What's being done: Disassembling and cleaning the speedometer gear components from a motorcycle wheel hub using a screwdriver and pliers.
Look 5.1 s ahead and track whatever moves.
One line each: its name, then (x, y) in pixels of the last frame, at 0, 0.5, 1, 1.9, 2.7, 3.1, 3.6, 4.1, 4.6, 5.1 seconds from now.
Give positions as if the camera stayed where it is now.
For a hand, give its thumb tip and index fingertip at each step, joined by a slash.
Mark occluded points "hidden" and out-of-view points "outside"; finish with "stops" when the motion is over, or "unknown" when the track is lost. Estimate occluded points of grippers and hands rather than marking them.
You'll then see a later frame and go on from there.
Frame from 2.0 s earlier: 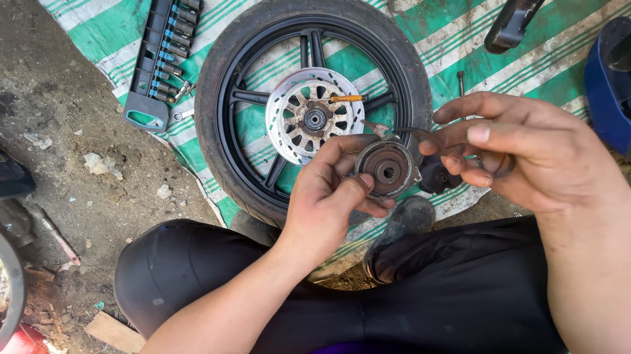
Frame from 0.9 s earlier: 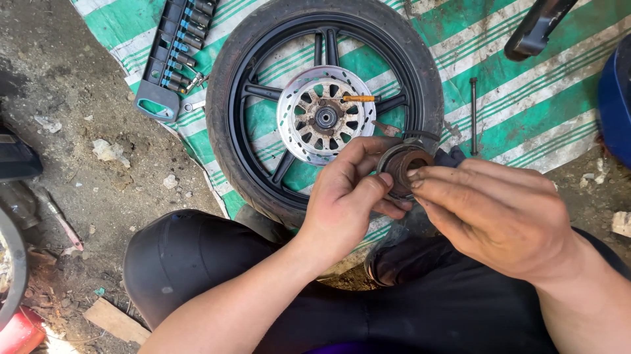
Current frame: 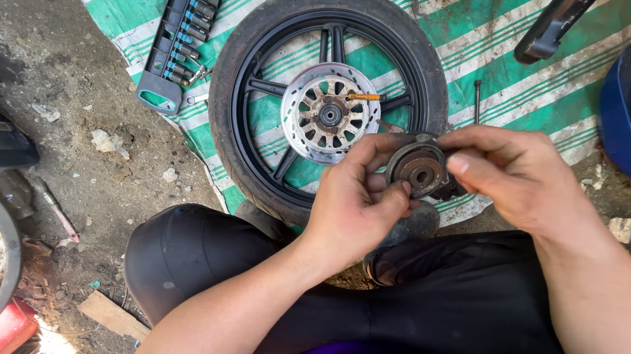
round metal speedometer gear housing: (418, 169) (420, 169) (416, 167) (415, 170) (439, 191) (439, 194) (414, 172) (412, 170) (381, 149) (391, 155)
rusty metal drive plate: (421, 174) (424, 176) (419, 171) (420, 177) hidden hidden (416, 174) (412, 171) (380, 150) (391, 157)
thin metal ring washer: hidden hidden hidden hidden hidden hidden hidden hidden (493, 163) (447, 155)
left hand: (398, 194)/(406, 147) (405, 195)/(408, 148) (399, 191)/(404, 143) (400, 193)/(404, 149) (415, 223)/(423, 151) (408, 223)/(434, 162) (396, 189)/(409, 137) (392, 180)/(406, 134) (361, 143)/(376, 114) (367, 144)/(387, 119)
right hand: (457, 166)/(440, 150) (452, 177)/(443, 144) (449, 182)/(431, 152) (439, 182)/(425, 148) (469, 209)/(468, 159) (460, 215)/(470, 165) (442, 179)/(427, 155) (447, 170)/(427, 153) (525, 158)/(470, 118) (461, 160)/(459, 133)

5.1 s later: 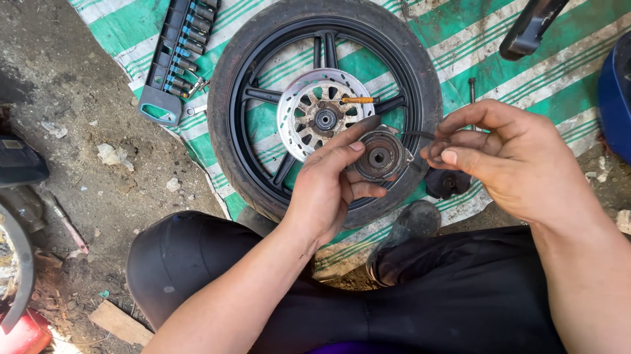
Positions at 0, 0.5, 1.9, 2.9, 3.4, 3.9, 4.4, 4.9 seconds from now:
round metal speedometer gear housing: (380, 155) (386, 157) (387, 164) (389, 162) (387, 163) (394, 166) stops
rusty metal drive plate: (380, 157) (386, 158) (387, 165) (389, 163) (387, 164) (394, 169) stops
thin metal ring washer: (436, 153) (416, 159) (391, 167) (389, 166) (387, 166) (394, 170) stops
left hand: (355, 146)/(375, 121) (365, 154)/(381, 125) (384, 170)/(385, 127) (382, 170)/(386, 124) (382, 170)/(384, 123) (373, 166)/(390, 125) stops
right hand: (450, 158)/(447, 131) (431, 160)/(432, 141) (425, 195)/(427, 155) (459, 142)/(457, 124) (459, 142)/(452, 124) (410, 191)/(418, 155) (416, 177)/(418, 159) (434, 159)/(426, 166)

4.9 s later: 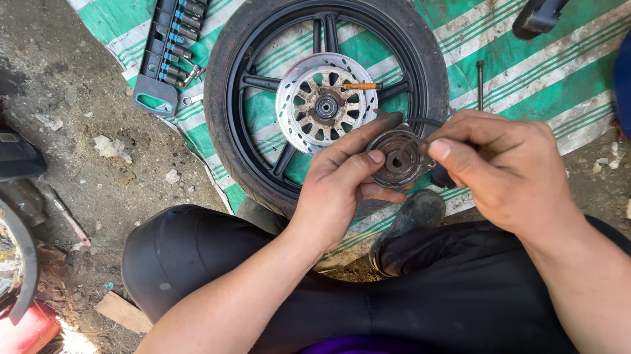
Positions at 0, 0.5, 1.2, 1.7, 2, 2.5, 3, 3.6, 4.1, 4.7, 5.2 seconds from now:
round metal speedometer gear housing: (397, 157) (397, 157) (377, 136) (323, 98) (328, 103) (321, 100) (326, 112) (331, 118) (333, 121) stops
rusty metal drive plate: (397, 160) (398, 159) (376, 138) (323, 99) (328, 104) (321, 102) (327, 112) (333, 117) (336, 120) stops
thin metal ring washer: (397, 162) (399, 161) (376, 140) (323, 100) (328, 104) hidden hidden hidden hidden hidden hidden
rusty circlip pliers with dark handles: (416, 125) (416, 125) (416, 125) (416, 125) (386, 139) (411, 244) (384, 163) (393, 148) (376, 147) (377, 150) (380, 150)
left hand: (375, 157)/(394, 118) (391, 166)/(397, 118) (368, 146)/(367, 94) (310, 108)/(306, 54) (313, 110)/(315, 65) (309, 106)/(320, 58) (317, 115)/(337, 72) (323, 121)/(346, 80) (323, 125)/(349, 86) stops
right hand: (439, 150)/(431, 157) (426, 163)/(435, 160) (429, 108)/(423, 88) (405, 151)/(414, 107) (411, 141)/(414, 115) (469, 206)/(413, 156) (459, 201)/(410, 138) (466, 160)/(440, 102) (465, 153)/(439, 102) (467, 154)/(441, 103) (467, 153)/(445, 104)

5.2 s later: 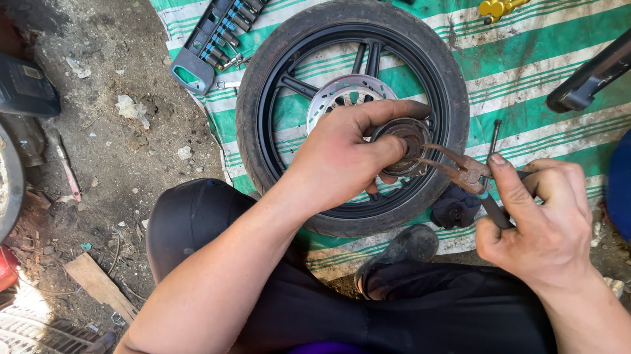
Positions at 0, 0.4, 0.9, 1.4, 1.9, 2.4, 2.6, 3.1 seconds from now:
rusty circlip pliers with dark handles: (481, 183) (480, 184) (477, 183) (475, 183) (490, 183) (526, 186) (525, 188) (520, 190)
left hand: (398, 148)/(426, 115) (398, 150)/(428, 116) (398, 153)/(427, 115) (397, 155)/(427, 117) (395, 146)/(425, 102) (385, 140)/(421, 103) (401, 148)/(423, 104) (405, 145)/(426, 103)
right hand: (499, 206)/(493, 156) (503, 204)/(495, 155) (507, 205)/(499, 155) (499, 205)/(502, 156) (495, 210)/(496, 160) (495, 211)/(497, 164) (494, 213)/(497, 166) (504, 212)/(502, 172)

